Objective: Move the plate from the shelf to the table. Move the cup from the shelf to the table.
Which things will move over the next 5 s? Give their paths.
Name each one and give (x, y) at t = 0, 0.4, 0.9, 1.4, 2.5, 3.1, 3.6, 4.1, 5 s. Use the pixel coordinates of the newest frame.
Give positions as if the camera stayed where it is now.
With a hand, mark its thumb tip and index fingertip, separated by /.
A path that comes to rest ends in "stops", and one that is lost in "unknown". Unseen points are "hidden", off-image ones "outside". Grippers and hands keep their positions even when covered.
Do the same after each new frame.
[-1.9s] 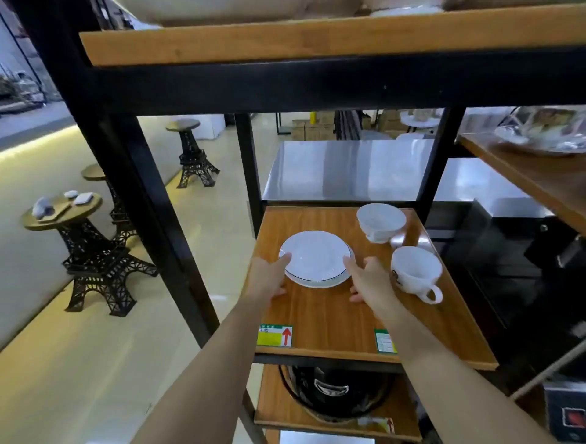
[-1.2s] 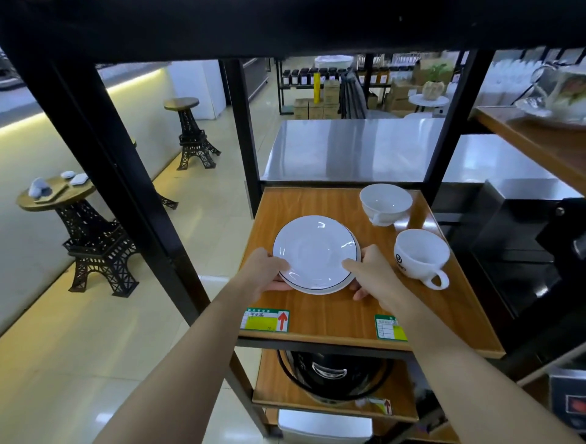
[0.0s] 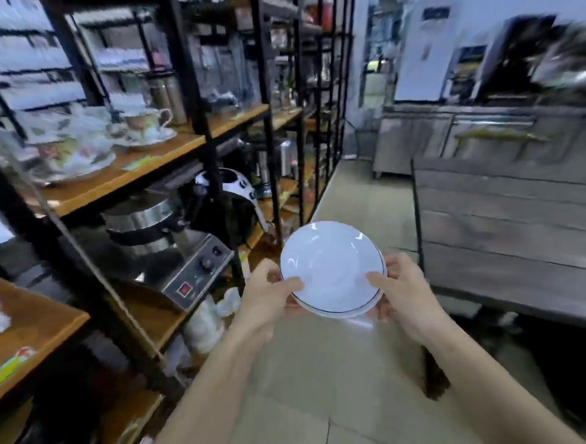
white saucer with dark rim: (331, 266) (504, 255) (531, 268) (527, 268) hidden hidden hidden hidden hidden
plain white saucer: (333, 273) (508, 259) (535, 271) (530, 269) hidden hidden hidden hidden hidden
left hand: (300, 284)/(287, 279) (472, 262)/(466, 255) (508, 271)/(506, 269) (505, 270)/(502, 269) (325, 253)/(291, 244) outside outside outside outside
right hand: (368, 279)/(372, 273) (540, 271)/(542, 267) (562, 281)/(559, 280) (555, 279)/(557, 279) (368, 248)/(366, 219) outside outside outside outside

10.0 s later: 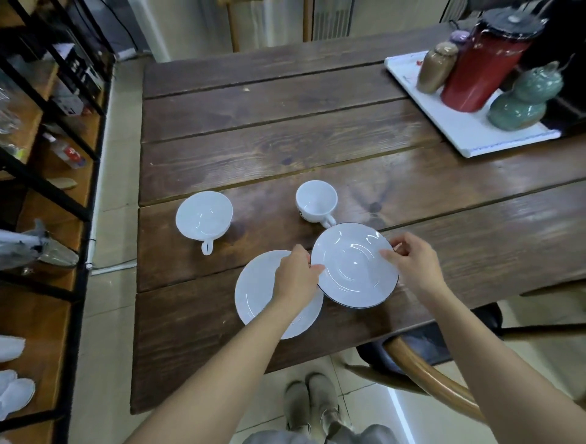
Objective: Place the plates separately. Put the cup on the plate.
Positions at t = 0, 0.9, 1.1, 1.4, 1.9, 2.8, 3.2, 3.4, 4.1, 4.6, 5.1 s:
white saucer with dark rim: (354, 265) (382, 263) stops
wide plain white cup: (204, 217) (204, 217) (204, 217) (204, 217) (204, 217) (204, 217) (204, 217) (204, 217) (204, 217) (206, 215) (247, 234)
small white cup with logo: (316, 201) (316, 201) (316, 201) (316, 201) (316, 200) (386, 245) (386, 252) stops
left hand: (322, 262)/(312, 263) (343, 259)/(337, 261) (316, 232)/(310, 233) (277, 217)/(267, 210) (314, 226)/(299, 196) (387, 270)/(379, 228) (389, 277)/(378, 235) (380, 274)/(370, 231) (202, 215)/(180, 208) (201, 216)/(197, 217) (233, 239)/(230, 243)
right hand: (383, 251)/(385, 248) (404, 242)/(413, 243) (396, 212)/(402, 209) (333, 199)/(341, 195) (316, 221)/(321, 185) (378, 270)/(392, 231) (379, 277)/(393, 235) (385, 271)/(397, 227) (239, 240)/(248, 188) (214, 234)/(207, 198) (258, 262)/(253, 214)

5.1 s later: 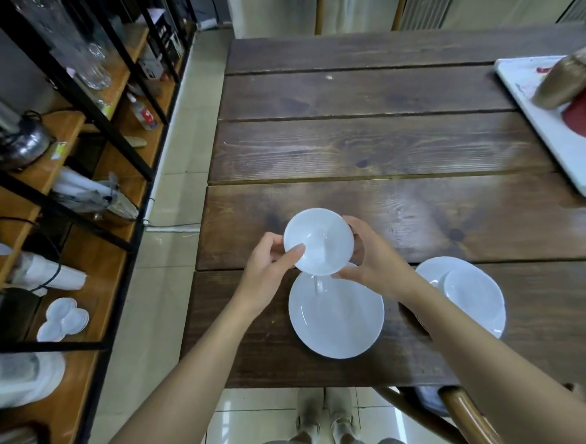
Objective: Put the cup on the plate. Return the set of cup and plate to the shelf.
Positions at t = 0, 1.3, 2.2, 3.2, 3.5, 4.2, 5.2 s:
plain white saucer: (336, 310) (336, 310) (314, 314) outside hidden hidden hidden
wide plain white cup: (319, 242) (335, 299) (309, 299) hidden hidden hidden hidden
left hand: (305, 245)/(297, 246) (305, 285)/(286, 274) (280, 308)/(271, 301) unknown
right hand: (324, 274)/(329, 222) (371, 303)/(375, 294) (327, 299)/(341, 287) outside unknown

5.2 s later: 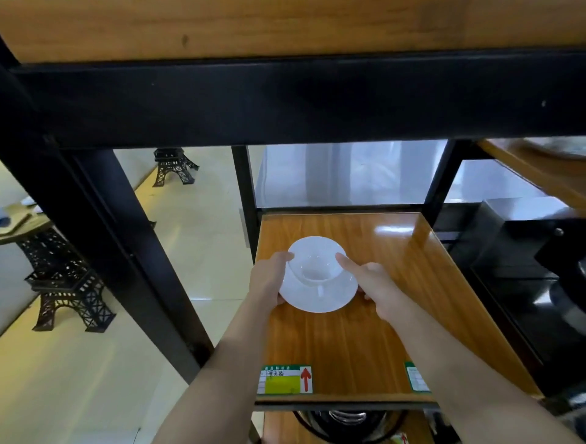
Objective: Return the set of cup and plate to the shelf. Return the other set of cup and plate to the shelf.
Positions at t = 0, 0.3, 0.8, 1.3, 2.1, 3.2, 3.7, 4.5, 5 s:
left hand: (290, 254)/(282, 260) (300, 244)/(272, 241) (520, 380)/(460, 313) unknown
right hand: (337, 254)/(343, 270) (359, 254)/(389, 239) outside unknown

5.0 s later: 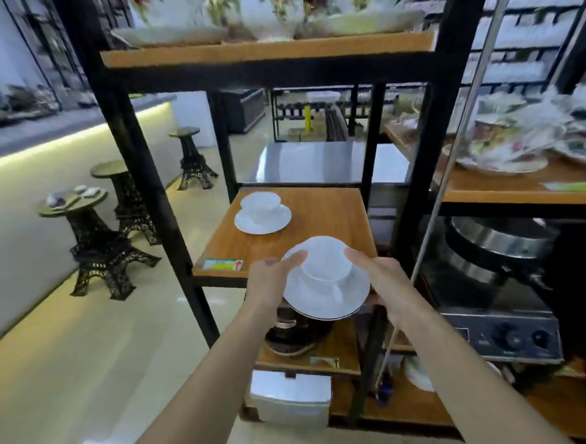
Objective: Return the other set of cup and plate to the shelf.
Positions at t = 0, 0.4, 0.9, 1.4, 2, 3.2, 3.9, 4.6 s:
white saucer with dark rim: (325, 280) (323, 236) (330, 227) (333, 221) stops
small white cup with logo: (325, 261) (323, 221) (328, 214) (332, 207) stops
left hand: (312, 248)/(298, 262) (308, 206)/(299, 212) (316, 200)/(317, 207) (322, 192)/(322, 202) (316, 180)/(327, 199) (235, 185)/(245, 198) (228, 190)/(242, 198) (305, 202)/(308, 214)
right hand: (344, 247)/(346, 261) (336, 209)/(343, 226) (343, 205)/(348, 223) (348, 202)/(355, 219) (354, 189)/(349, 201) (276, 187)/(273, 198) (281, 193)/(290, 201) (354, 196)/(358, 207)

